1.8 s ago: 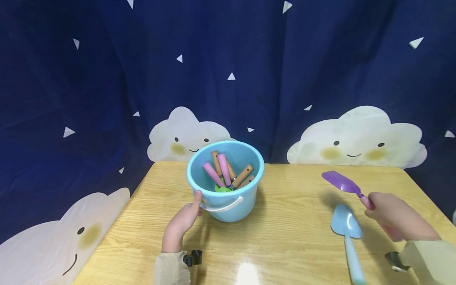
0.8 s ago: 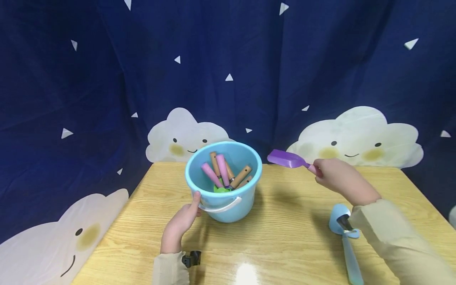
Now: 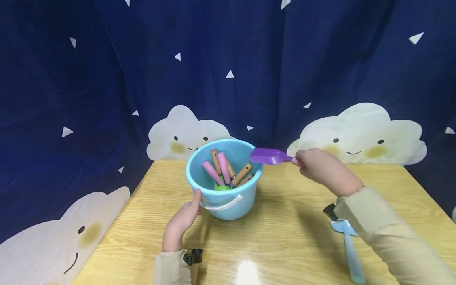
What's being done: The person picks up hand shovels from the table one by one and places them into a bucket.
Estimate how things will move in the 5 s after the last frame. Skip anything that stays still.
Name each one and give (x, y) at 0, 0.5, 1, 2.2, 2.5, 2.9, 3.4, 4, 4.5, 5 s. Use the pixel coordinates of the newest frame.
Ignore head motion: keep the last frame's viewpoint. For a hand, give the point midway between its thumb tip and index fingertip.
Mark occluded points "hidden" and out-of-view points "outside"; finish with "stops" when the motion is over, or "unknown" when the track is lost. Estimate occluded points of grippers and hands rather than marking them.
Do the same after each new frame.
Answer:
purple shovel with pink handle: (292, 160) (278, 159) (264, 163) (242, 168) (233, 173) (229, 180) (229, 183) (231, 187) stops
right hand: (301, 165) (290, 165) (275, 165) (249, 167) (241, 170) (232, 168) (233, 176) (242, 175) (272, 168) (284, 174)

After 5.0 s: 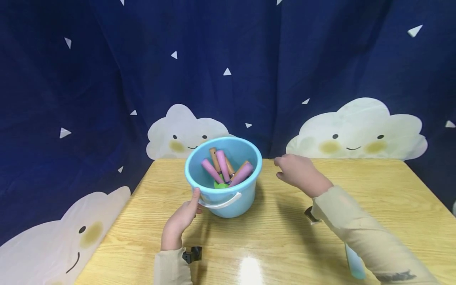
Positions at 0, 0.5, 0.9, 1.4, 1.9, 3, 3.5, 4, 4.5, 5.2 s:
light blue shovel: (348, 249) (348, 249) (348, 249) (348, 249) (348, 249) (347, 231) (347, 230) (349, 227) (346, 213) (340, 199)
right hand: (282, 172) (296, 180) (306, 183) (323, 193) (333, 202) (341, 231) (349, 238) (352, 235) (354, 218) (344, 204)

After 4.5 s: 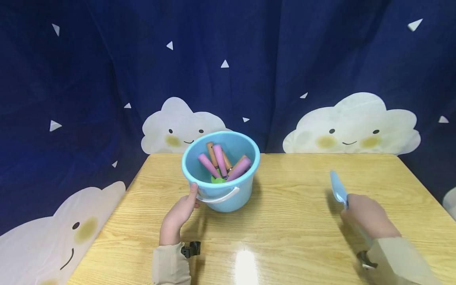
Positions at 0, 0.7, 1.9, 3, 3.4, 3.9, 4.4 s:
light blue shovel: (348, 209) (344, 195) (329, 172) (313, 160) (303, 157) (290, 153) (273, 154)
right hand: (350, 212) (341, 198) (327, 178) (316, 165) (310, 162) (300, 158) (286, 158)

